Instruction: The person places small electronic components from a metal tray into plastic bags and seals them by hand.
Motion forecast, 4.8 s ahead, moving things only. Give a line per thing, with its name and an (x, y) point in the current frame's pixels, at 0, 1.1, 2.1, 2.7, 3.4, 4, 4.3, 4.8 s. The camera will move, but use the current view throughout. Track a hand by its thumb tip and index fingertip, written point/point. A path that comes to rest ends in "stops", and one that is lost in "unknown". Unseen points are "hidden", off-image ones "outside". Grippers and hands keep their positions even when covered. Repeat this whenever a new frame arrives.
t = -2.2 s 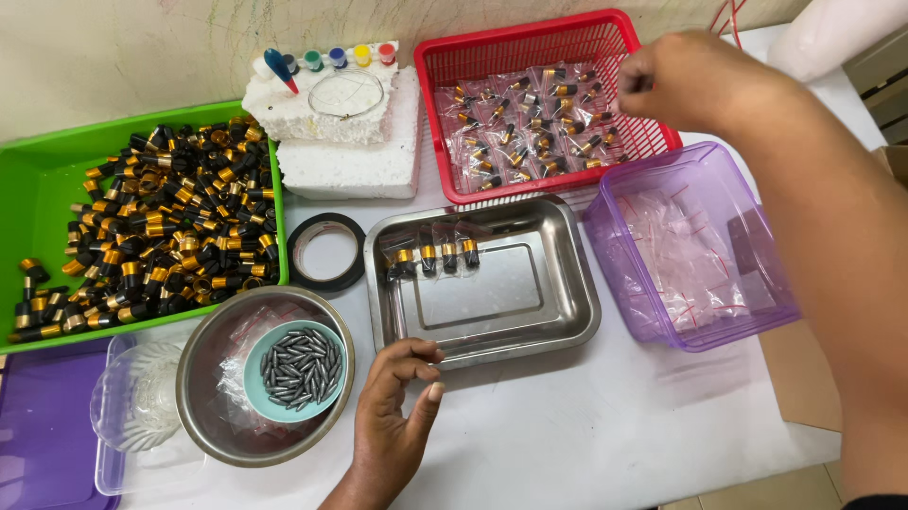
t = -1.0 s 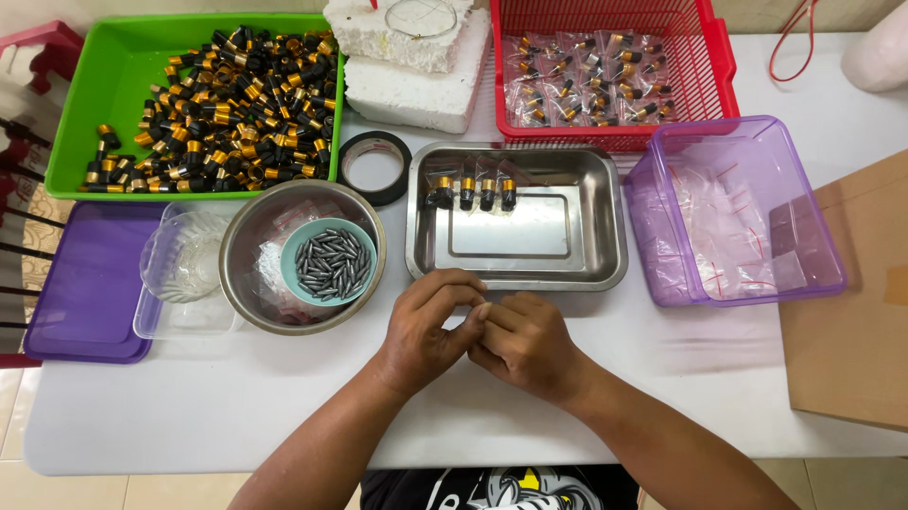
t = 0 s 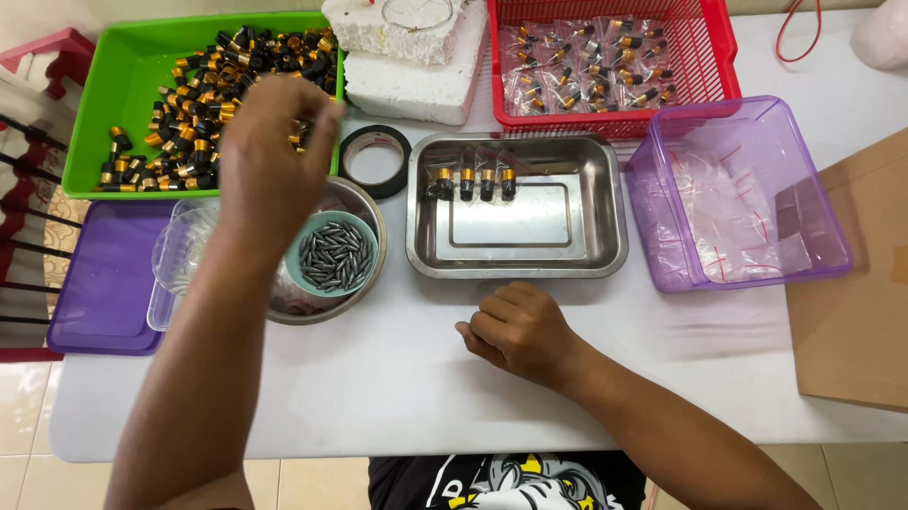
left hand: (334, 104)/(326, 116) (295, 43)/(294, 50) (499, 248)/(503, 236) (496, 245)/(505, 236) (502, 247)/(508, 236) (516, 256)/(498, 250) (514, 251)/(505, 231) (507, 246)/(499, 219)
right hand: (462, 319)/(498, 335) (463, 315)/(499, 330) (551, 231)/(571, 256) (553, 232)/(570, 257) (561, 235)/(576, 261) (706, 235)/(694, 191) (702, 217)/(709, 226) (750, 196)/(746, 205)

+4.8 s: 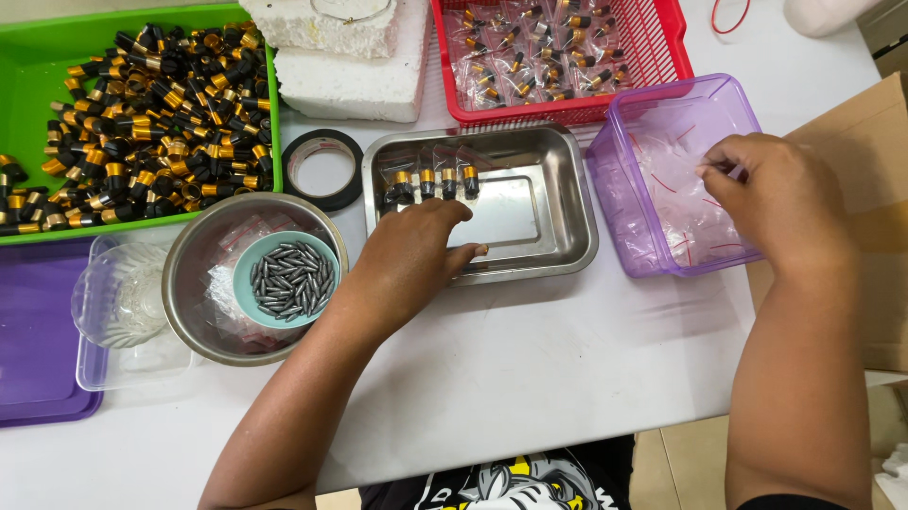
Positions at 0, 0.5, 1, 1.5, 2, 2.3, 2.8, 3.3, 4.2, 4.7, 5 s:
small black and gold component: hidden hidden hidden hidden (478, 249) (471, 250) (467, 252) (485, 212) hidden hidden hidden
small clear zip bag: (714, 176) (745, 160) (483, 198) (465, 190) (399, 184) (411, 193) (421, 203) (447, 209) (494, 228) stops
left hand: (479, 249)/(467, 220) (483, 248)/(471, 218) (440, 166)/(526, 173) (409, 164)/(503, 171) (331, 148)/(432, 159) (354, 155)/(453, 160) (369, 167)/(462, 176) (407, 177)/(482, 196) (472, 199)/(516, 237) (463, 191)/(521, 232) (468, 192)/(517, 244)
right hand: (711, 175)/(707, 184) (738, 158)/(733, 159) (500, 223)/(503, 217) (493, 218)/(486, 217) (491, 212)/(497, 171) (489, 250)/(483, 226) (482, 256)/(476, 244) (495, 218)/(485, 212) (513, 203)/(497, 196) (509, 230)/(503, 200) (510, 227)/(513, 229)

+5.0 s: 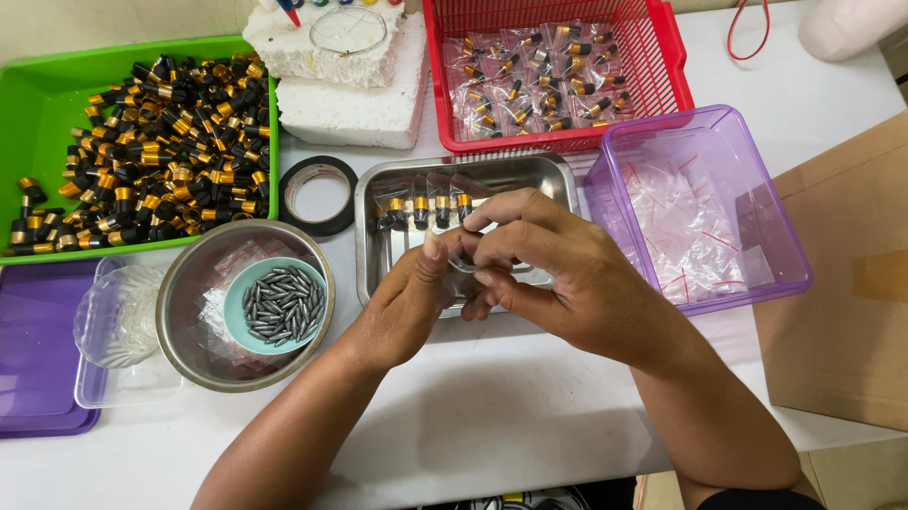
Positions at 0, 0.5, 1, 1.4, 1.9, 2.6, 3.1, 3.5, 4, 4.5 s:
small black and gold component: hidden (465, 256) (462, 257) (459, 258) (456, 260) (451, 258) (451, 262) (454, 264) (456, 274) hidden
small clear zip bag: (463, 271) (471, 255) (480, 248) (483, 250) (467, 256) (460, 252) (458, 255) (459, 258) (463, 267) (483, 282)
left hand: (437, 237)/(495, 285) (487, 266)/(482, 254) (475, 252)/(469, 243) (471, 251)/(468, 249) (486, 263)/(482, 255) (479, 256)/(475, 255) (478, 259)/(477, 258) (481, 260)/(477, 259) (484, 271)/(480, 272) (479, 281)/(472, 274)
right hand: (484, 270)/(485, 273) (505, 257)/(503, 258) (503, 261)/(499, 247) (505, 253)/(508, 253) (499, 266)/(505, 271) (493, 263)/(493, 270) (490, 268)/(496, 277) (494, 269)/(493, 277) (495, 280)/(503, 288) (514, 287)/(522, 302)

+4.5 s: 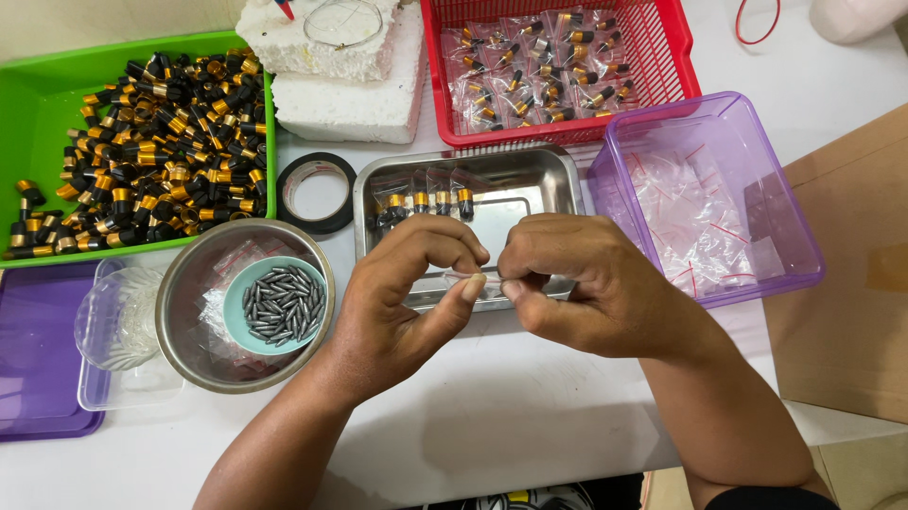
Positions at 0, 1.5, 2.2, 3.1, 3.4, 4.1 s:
small clear zip bag: (482, 280) (487, 281) (486, 284) (489, 279) (476, 245) (466, 228)
left hand: (479, 280)/(471, 273) (477, 281)/(470, 271) (484, 287)/(467, 283) (467, 282)/(457, 280) (456, 254)/(440, 259) (459, 259)/(447, 261)
right hand: (515, 285)/(523, 300) (504, 278)/(504, 278) (502, 288)/(509, 292) (514, 279)/(514, 282) (515, 248)/(529, 237) (470, 244)/(483, 240)

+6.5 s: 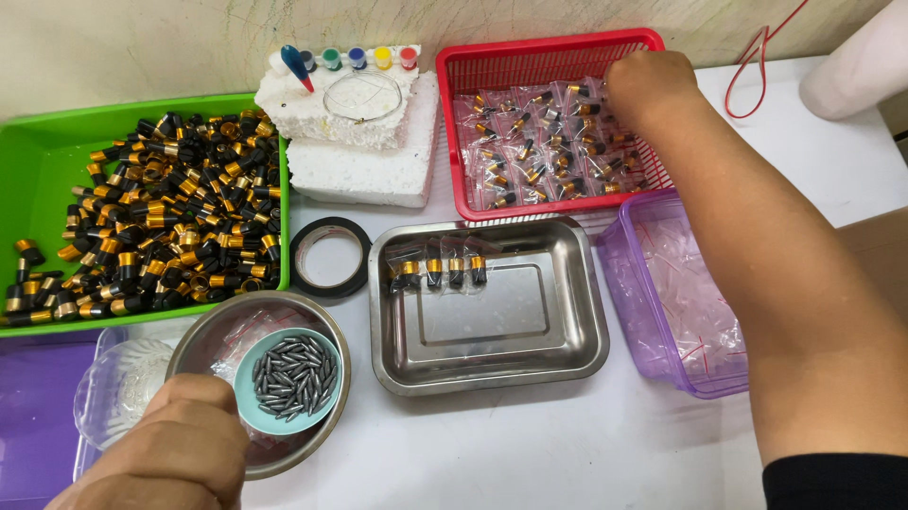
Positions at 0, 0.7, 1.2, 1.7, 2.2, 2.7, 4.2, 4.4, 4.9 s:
left hand: outside/(226, 494) (351, 497)/(313, 483) (379, 360)/(355, 344) (282, 313)/(262, 294) (140, 210)/(113, 205) (149, 198)/(91, 205) (153, 215)/(142, 219) (150, 212)/(138, 213) (144, 196)/(145, 224)
right hand: (631, 98)/(624, 94) (540, 225)/(546, 197) (623, 326)/(604, 290) (677, 347)/(660, 305) (655, 334)/(641, 300) (628, 314)/(615, 275) (605, 320)/(597, 278) (603, 323)/(597, 273) (610, 323)/(605, 275)

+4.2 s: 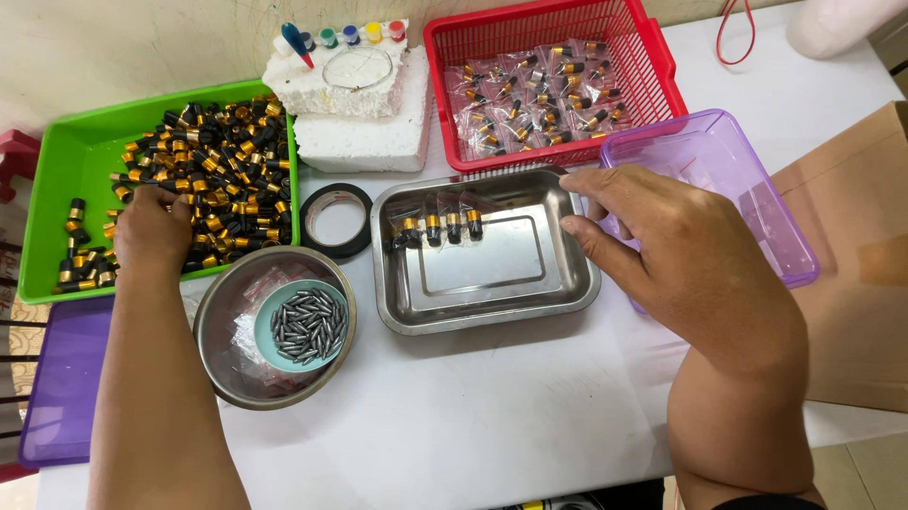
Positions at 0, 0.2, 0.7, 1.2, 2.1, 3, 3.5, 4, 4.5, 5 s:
larger black and gold component: hidden hidden hidden (201, 161) (471, 228) (497, 227) (498, 226) (496, 233) (488, 240) (488, 240)
left hand: (181, 201)/(172, 206) (178, 199)/(168, 200) (173, 182)/(175, 209) (149, 96)/(223, 151) (408, 177)/(483, 169) (557, 372)/(554, 354) (560, 374)/(559, 359) (560, 375)/(558, 359) (551, 382)/(547, 376) (240, 243)/(237, 292)
right hand: (575, 226)/(566, 190) (572, 227)/(565, 185) (579, 228)/(574, 187) (592, 235)/(588, 190) (472, 242)/(469, 189) (513, 243)/(505, 215) (512, 242)/(503, 215) (512, 249)/(505, 218) (518, 233)/(512, 198) (582, 215)/(582, 157)

